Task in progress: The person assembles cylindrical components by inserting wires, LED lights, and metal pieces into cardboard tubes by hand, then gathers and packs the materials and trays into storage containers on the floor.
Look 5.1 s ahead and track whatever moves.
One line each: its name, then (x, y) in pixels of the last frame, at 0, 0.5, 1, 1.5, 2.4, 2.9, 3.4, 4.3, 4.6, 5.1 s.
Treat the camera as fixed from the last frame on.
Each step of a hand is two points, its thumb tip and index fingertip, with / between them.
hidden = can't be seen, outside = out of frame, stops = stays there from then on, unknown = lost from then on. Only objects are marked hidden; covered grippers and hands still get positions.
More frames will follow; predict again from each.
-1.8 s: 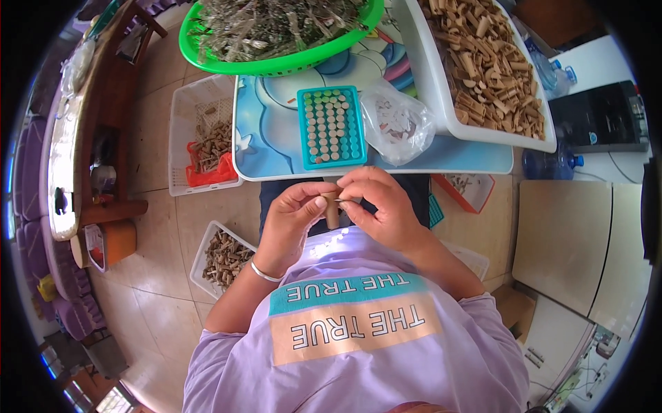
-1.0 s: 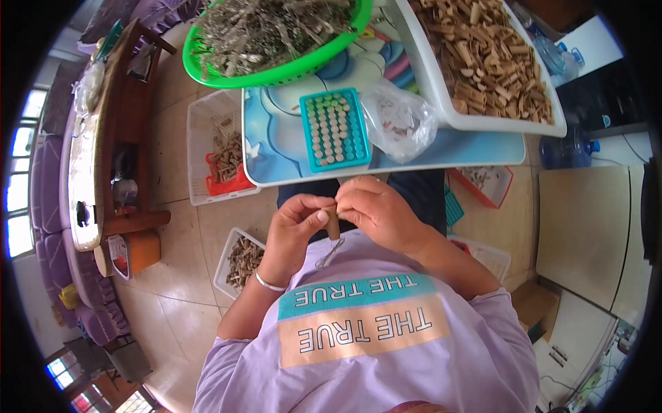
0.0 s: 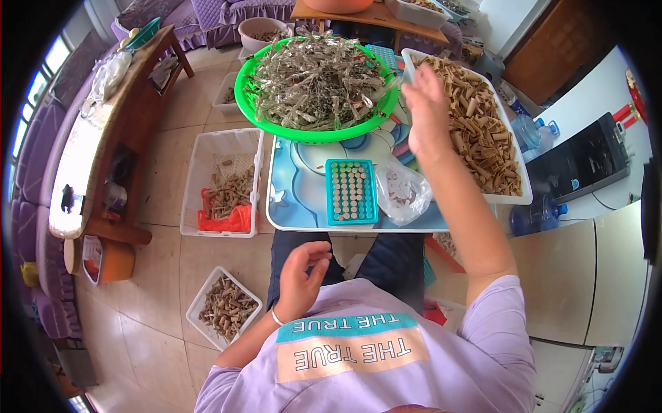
bundled LED wire with switch: hidden (501, 93) (475, 258) (471, 263) (456, 263) (479, 148) (435, 214) (383, 232) (361, 258) (348, 271)
brown half-tube shell: hidden hidden hidden hidden (473, 139) (470, 137) (414, 213) (378, 228) (355, 256) (342, 272)
left hand: (324, 259)/(324, 246) (337, 265)/(341, 256) (454, 154)/(459, 151) (463, 151)/(461, 138) (474, 146)/(472, 138) (467, 140)/(469, 129) (416, 210)/(422, 191) (380, 236)/(375, 217) (357, 264)/(355, 245) (345, 279)/(340, 261)
right hand: (405, 82)/(422, 67) (510, 76)/(507, 62) (484, 242)/(481, 233) (480, 247)/(476, 239) (466, 237)/(464, 228) (479, 151)/(489, 138) (445, 210)/(446, 202) (388, 236)/(390, 238) (368, 261)/(371, 263) (354, 277)/(360, 278)

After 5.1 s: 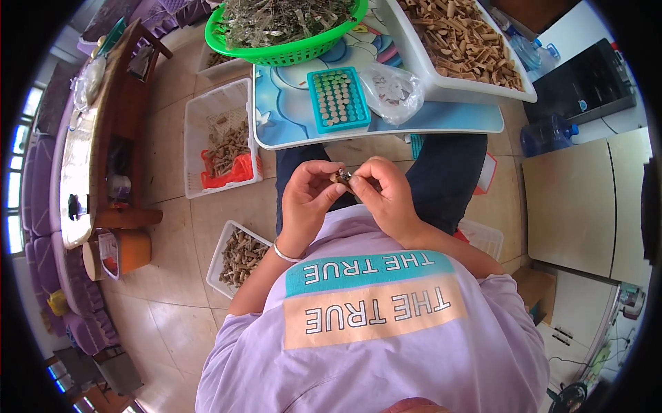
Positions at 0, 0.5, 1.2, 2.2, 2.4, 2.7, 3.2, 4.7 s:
bundled LED wire with switch: (345, 177) (353, 169) stops
brown half-tube shell: (338, 179) (349, 171) (358, 170) (346, 159) (343, 158) (341, 156) (341, 150) (345, 156)
small silver button battery: hidden hidden hidden hidden hidden hidden (339, 118) (340, 136)
left hand: (343, 186)/(335, 167) (349, 180)/(345, 160) (354, 174)/(351, 155) (340, 157)/(336, 146) (336, 156)/(330, 147) (333, 153)/(328, 145) (333, 144)/(331, 136) (338, 147)/(336, 142)
right hand: (353, 182)/(359, 183) (362, 175)/(367, 173) (363, 184)/(360, 161) (357, 178)/(358, 160) (357, 177)/(356, 166) (355, 176)/(354, 166) (352, 123)/(342, 113) (349, 137)/(352, 126)

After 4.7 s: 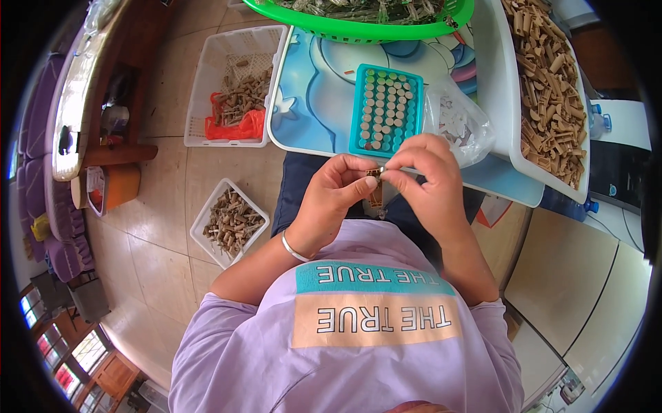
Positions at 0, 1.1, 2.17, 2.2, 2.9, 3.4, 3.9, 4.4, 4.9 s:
bundled LED wire with switch: (381, 212) (377, 215) (405, 228) (409, 233) (396, 235) (405, 240) (413, 224) hidden hidden
brown half-tube shell: (375, 190) (374, 192) (409, 194) (409, 194) (397, 196) (396, 198) (407, 178) (405, 175) (400, 178)
brown half-tube cover: hidden hidden hidden hidden hidden (559, 82) (591, 94) (417, 179) (413, 184)
left hand: (372, 178)/(371, 167) (370, 178)/(370, 169) (408, 181)/(412, 173) (408, 180)/(413, 172) (395, 180)/(403, 172) (393, 182)/(398, 175) (397, 164)/(404, 147) (411, 188)/(403, 158) (413, 195)/(402, 163)
right hand: (389, 174)/(398, 165) (387, 174)/(392, 168) (568, 151)/(577, 146) (573, 146)/(580, 141) (555, 93)/(557, 85) (562, 90)/(562, 77) (584, 96)/(592, 89) (418, 199)/(431, 177) (407, 205)/(422, 177)

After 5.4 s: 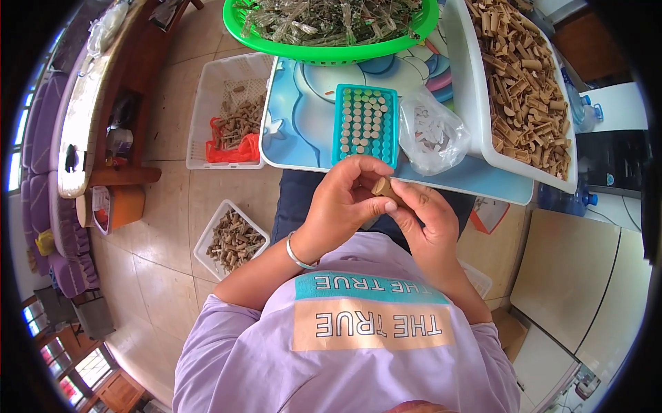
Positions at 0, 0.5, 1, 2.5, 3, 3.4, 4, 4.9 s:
bundled LED wire with switch: hidden hidden hidden (400, 236) (404, 232) (392, 235) (393, 242) (386, 245)
brown half-tube shell: (381, 189) (384, 204) (379, 200) (384, 201) (387, 198) (391, 206) (384, 200) (386, 211)
brown half-tube cover: (387, 189) (391, 203) (385, 199) (387, 201) (390, 198) (394, 206) (386, 200) (388, 211)
small white plastic tab: hidden hidden hidden (430, 145) (417, 169) (409, 174) (398, 188) (401, 200)
left hand: (393, 207)/(385, 172) (381, 216)/(386, 191) (377, 205)/(379, 184) (377, 185)/(389, 177) (379, 183)/(392, 173) (391, 198)/(406, 178) (380, 184)/(393, 165) (383, 198)/(397, 175)
right hand: (391, 209)/(397, 182) (391, 215)/(392, 190) (385, 216)/(392, 194) (439, 151)/(444, 144) (424, 172)/(429, 164) (411, 179)/(412, 174) (406, 191)/(411, 182) (404, 201)/(411, 198)

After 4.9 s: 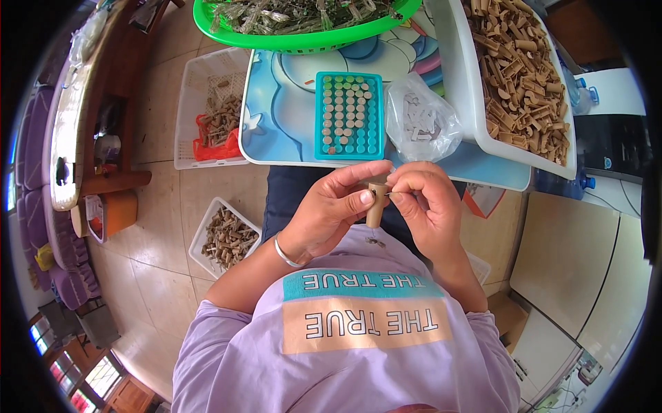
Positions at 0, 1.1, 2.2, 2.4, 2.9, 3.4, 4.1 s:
small white plastic tab: (392, 169) (427, 406) outside stops
brown half-tube shell: hidden hidden hidden (403, 139) (320, 156) (314, 173) (297, 169)
left hand: (370, 193)/(384, 166) (189, 168)/(187, 147) (251, 141)/(232, 112) (376, 162)/(375, 113) (312, 159)/(310, 135) (303, 171)/(306, 153) (284, 164)/(293, 142)
right hand: (393, 194)/(400, 191) (451, 412)/(454, 400) (520, 73)/(526, 68) (426, 136)/(435, 131) (397, 37)/(407, 42) outside unknown

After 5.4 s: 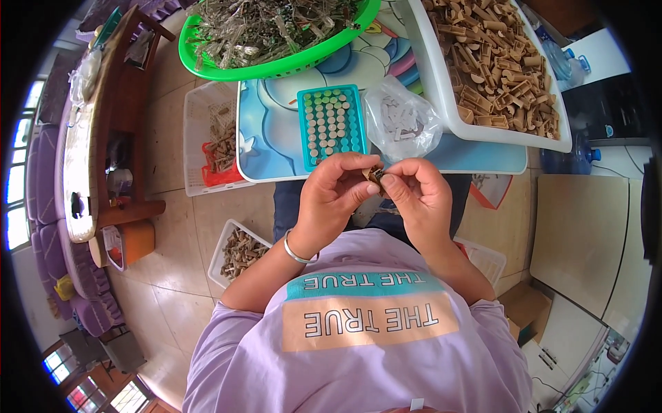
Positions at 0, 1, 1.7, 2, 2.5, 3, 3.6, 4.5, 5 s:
brown half-tube shell: (374, 177) (351, 191) (353, 191) (345, 191) (330, 196) (325, 197) (321, 189) (329, 204) (320, 196)
bundled LED wire with switch: (383, 181) (357, 196) (371, 206) (365, 204) (349, 209) (341, 212) (334, 214) (338, 229) (338, 223)
small silver button battery: hidden hidden hidden hidden hidden hidden (327, 148) (323, 192) (318, 184)
left hand: (376, 188)/(374, 161) (356, 204)/(351, 180) (344, 195)/(343, 173) (334, 192)/(334, 170) (319, 194)/(318, 175) (313, 195)/(314, 178) (308, 180)/(316, 166) (324, 195)/(326, 183) (314, 187)/(317, 177)
right hand: (386, 180)/(388, 175) (366, 218)/(365, 196) (373, 214)/(370, 191) (372, 213)/(369, 196) (358, 216)/(353, 198) (349, 217)/(336, 205) (345, 153)/(333, 148) (339, 195)/(333, 189) (332, 168)/(331, 162)

